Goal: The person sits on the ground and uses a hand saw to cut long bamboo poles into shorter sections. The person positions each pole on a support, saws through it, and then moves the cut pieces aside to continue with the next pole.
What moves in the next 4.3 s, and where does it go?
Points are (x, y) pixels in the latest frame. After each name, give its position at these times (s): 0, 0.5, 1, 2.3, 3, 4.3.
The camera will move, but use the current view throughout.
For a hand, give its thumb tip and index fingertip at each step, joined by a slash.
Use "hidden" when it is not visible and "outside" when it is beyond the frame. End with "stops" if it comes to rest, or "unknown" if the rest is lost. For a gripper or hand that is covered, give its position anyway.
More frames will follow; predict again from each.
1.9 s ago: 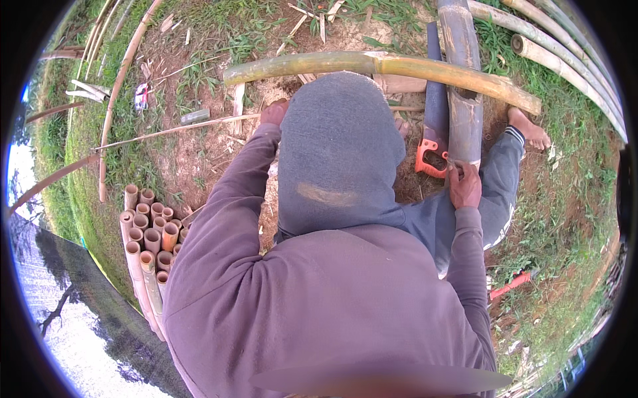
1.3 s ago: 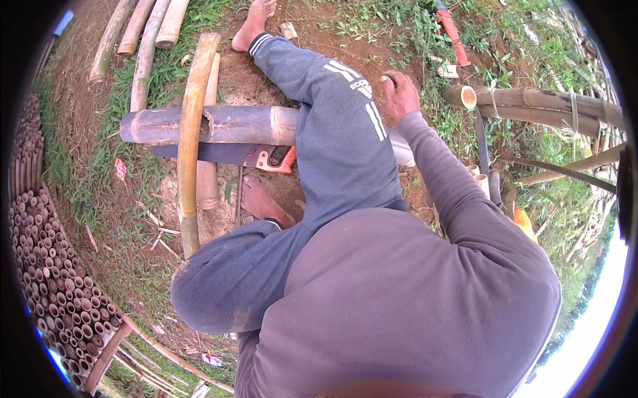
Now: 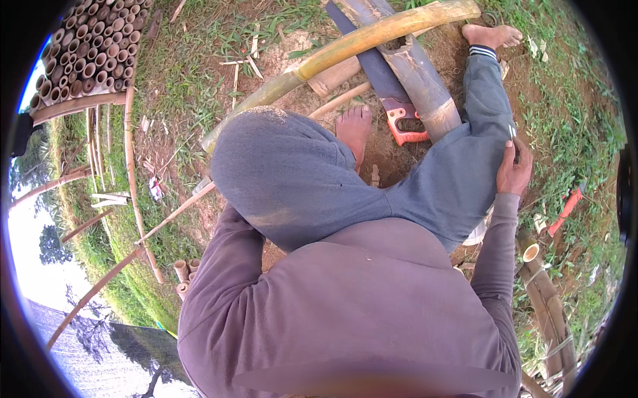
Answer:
yellow-green bamboo section: (317, 62) (313, 72) (299, 53) (278, 81) (324, 56) (326, 54)
hand saw with orange handle: (384, 82) (384, 82) (384, 82) (384, 82) (384, 82) (474, 145)
flat bamboo measuring slat: (329, 105) (329, 105) (329, 105) (263, 105) (306, 73) (321, 58)
left hand: (367, 118)/(363, 111) (283, 101)/(274, 80) (251, 90)/(249, 73) (323, 82)/(327, 67) (317, 82)/(312, 61) (304, 78)/(302, 58)
right hand: (509, 141)/(514, 138) (511, 135)/(518, 133) (512, 130)/(519, 129) (385, 69)/(369, 47) (373, 53)/(363, 32) (507, 216)/(509, 210)

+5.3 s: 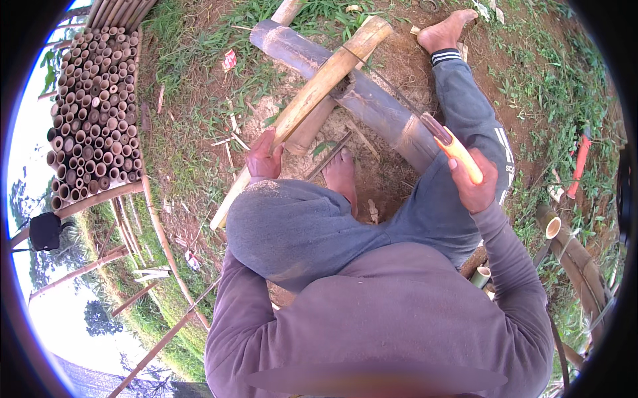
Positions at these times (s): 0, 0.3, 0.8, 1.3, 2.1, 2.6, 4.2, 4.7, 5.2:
yellow-green bamboo section: (297, 111) (298, 111) (294, 113) (286, 121) (286, 130) (284, 130) (288, 133) (286, 131) (287, 127)
hand saw with orange handle: (414, 109) (390, 86) (380, 85) (372, 87) (369, 99) (376, 100) (359, 89) (365, 89) (376, 95)
flat bamboo measuring slat: (284, 127) (275, 139) (253, 166) stops
left hand: (281, 145)/(271, 129) (275, 159)/(267, 143) (270, 143)/(257, 119) (321, 103)/(305, 89) (325, 104)/(310, 91) (331, 104)/(310, 92) (334, 104)/(315, 93) (333, 99)/(315, 89) (334, 99)/(316, 85)
right hand: (449, 158)/(456, 163) (424, 130)/(434, 137) (423, 130)/(432, 102) (420, 132)/(428, 103) (433, 147)/(440, 118) (443, 155)/(451, 127) (429, 143)/(438, 133) (433, 143)/(441, 134) (441, 157)/(448, 148)

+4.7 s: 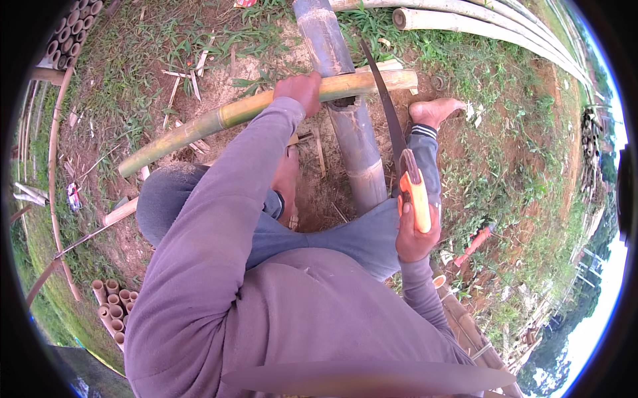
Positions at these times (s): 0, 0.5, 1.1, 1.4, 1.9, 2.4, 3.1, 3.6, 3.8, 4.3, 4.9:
hand saw with orange handle: (396, 134) (398, 143) (398, 166) (388, 88) (388, 89) (387, 87) (388, 80) (390, 90) (391, 103) (389, 104) (387, 92)
right hand: (404, 197)/(412, 193) (402, 209)/(410, 205) (405, 228)/(411, 222) (396, 144)/(406, 142) (396, 145)/(406, 142) (396, 134)/(410, 119) (402, 134)/(414, 120) (403, 151)/(417, 135) (403, 159)/(416, 143) (404, 159)/(416, 144) (400, 140)/(410, 126)

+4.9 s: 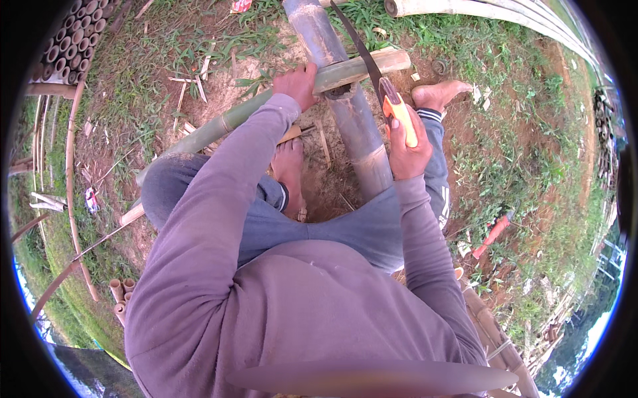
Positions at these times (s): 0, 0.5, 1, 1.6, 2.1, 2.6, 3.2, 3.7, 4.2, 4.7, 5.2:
hand saw with orange handle: (376, 75) (377, 74) (378, 78) (382, 89) (384, 94) (376, 80) (375, 78) (386, 99) (387, 106) (382, 101) (467, 123)
right hand: (395, 121)/(405, 106) (395, 131)/(408, 115) (394, 129)/(408, 113) (399, 138)/(412, 122) (400, 145)/(413, 129) (394, 124)/(405, 110) (391, 127)/(404, 112) (403, 153)/(416, 136) (401, 157)/(414, 141) (402, 144)/(413, 131) (441, 132)/(454, 127)

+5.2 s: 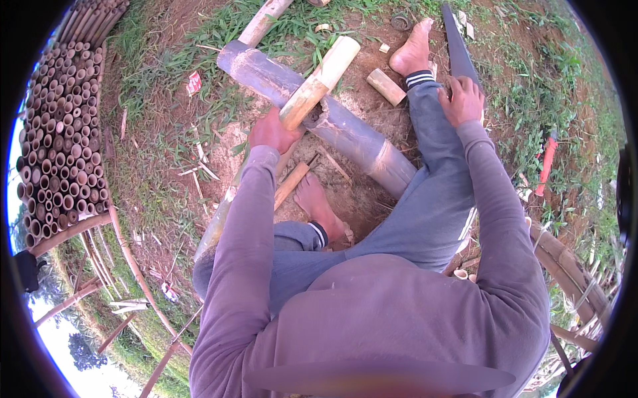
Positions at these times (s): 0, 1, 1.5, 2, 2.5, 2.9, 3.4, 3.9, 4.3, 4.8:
yellow-green bamboo section: (255, 161) (280, 109) (272, 84) (159, 4) outside (490, 302) (481, 391) (461, 380) (461, 380) hidden
hand saw with orange handle: (462, 65) (468, 79) stops
left hand: (295, 133)/(277, 114) (279, 139)/(261, 109) (279, 130)/(264, 97) (160, 152)/(78, 88) unknown

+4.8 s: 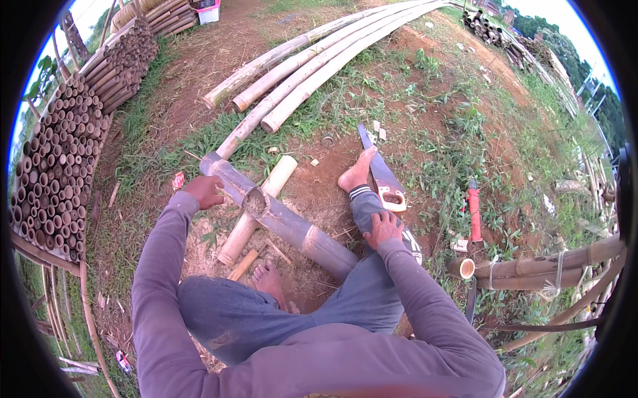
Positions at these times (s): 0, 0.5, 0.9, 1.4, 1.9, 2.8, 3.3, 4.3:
long pale bamboo pole: (334, 62) (334, 62) (300, 90) (353, 44) (254, 113) (190, 220) (117, 258) (205, 172)
left hand: (223, 198)/(220, 183) (274, 140)/(260, 122) (285, 133)/(271, 122) (307, 114)/(293, 106) (204, 269)/(187, 243) (163, 336)/(149, 316) (132, 299)/(138, 299) (147, 303)/(149, 312)
right hand: (367, 235)/(377, 214) (370, 242)/(385, 216) (369, 250)/(388, 221) (366, 239)/(383, 214) (328, 181)/(339, 176) (301, 121)/(295, 140) (197, 195)/(201, 203) (315, 242)/(316, 229)

